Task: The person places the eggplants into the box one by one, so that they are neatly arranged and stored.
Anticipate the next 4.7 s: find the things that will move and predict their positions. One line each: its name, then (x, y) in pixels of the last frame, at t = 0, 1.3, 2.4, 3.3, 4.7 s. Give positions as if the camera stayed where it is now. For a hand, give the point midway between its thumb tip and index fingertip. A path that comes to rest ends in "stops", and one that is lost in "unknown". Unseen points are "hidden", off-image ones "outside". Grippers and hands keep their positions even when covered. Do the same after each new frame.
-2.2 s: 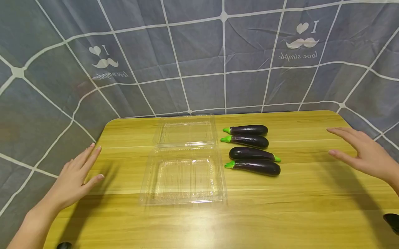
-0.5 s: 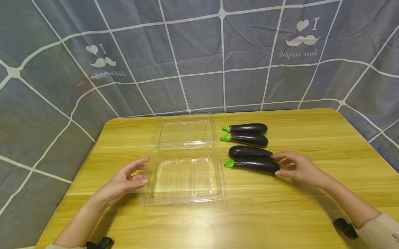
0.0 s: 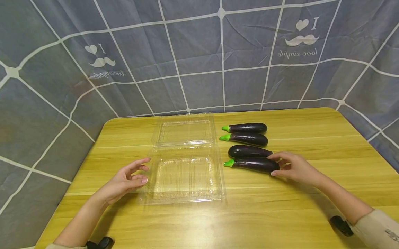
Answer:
purple eggplant with green stem: (253, 164) (254, 160) (248, 152) (219, 150) (182, 157)
right hand: (268, 167) (270, 162) (265, 153) (235, 150) (194, 155)

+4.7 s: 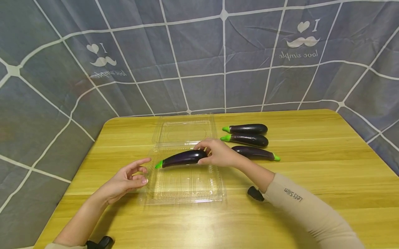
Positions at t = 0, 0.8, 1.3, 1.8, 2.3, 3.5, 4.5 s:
right hand: (194, 157) (194, 162) (193, 163) (199, 152) (218, 146) (259, 149) (261, 153)

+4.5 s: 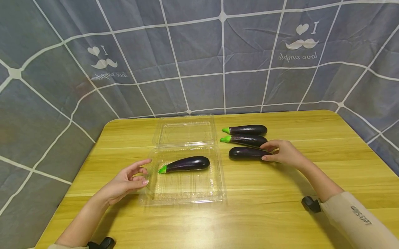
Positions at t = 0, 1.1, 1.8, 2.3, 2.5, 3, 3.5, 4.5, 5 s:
purple eggplant with green stem: (252, 154) (253, 154) (252, 153) (251, 150) (250, 150) (244, 149) (231, 152) (201, 160) (187, 163)
right hand: (260, 154) (259, 156) (259, 155) (258, 153) (257, 153) (252, 151) (239, 154) (209, 160) (195, 165)

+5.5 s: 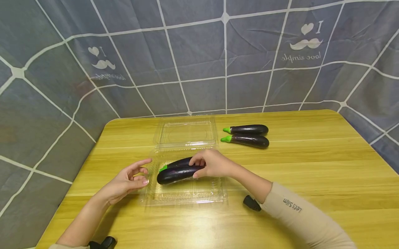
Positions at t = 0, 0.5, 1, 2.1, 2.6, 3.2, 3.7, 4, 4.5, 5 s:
right hand: (189, 173) (187, 176) (187, 176) (188, 174) (203, 163) (228, 153) (246, 144) (254, 140) (261, 138) (260, 138)

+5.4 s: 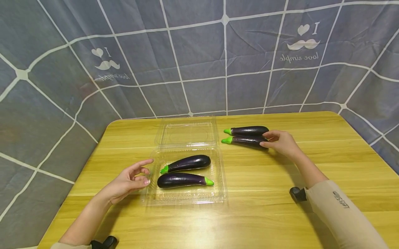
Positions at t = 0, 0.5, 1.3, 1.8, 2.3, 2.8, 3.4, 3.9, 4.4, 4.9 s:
purple eggplant with green stem: (246, 140) (246, 141) (243, 142) (245, 140) (245, 141) (246, 142) (243, 142) (235, 145) (222, 149) (210, 153)
right hand: (260, 140) (258, 140) (256, 143) (258, 142) (260, 142) (261, 142) (258, 142) (249, 145) (237, 148) (224, 151)

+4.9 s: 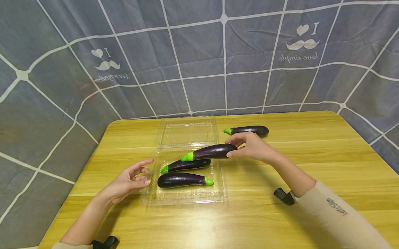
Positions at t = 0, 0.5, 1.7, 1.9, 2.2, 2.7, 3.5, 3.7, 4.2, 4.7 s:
purple eggplant with green stem: (211, 152) (199, 158) (186, 171) (186, 171) (186, 171) (189, 176) stops
right hand: (224, 150) (210, 155) (196, 168) (195, 168) (195, 168) (198, 165) (221, 151) (228, 149) (244, 142) (256, 138)

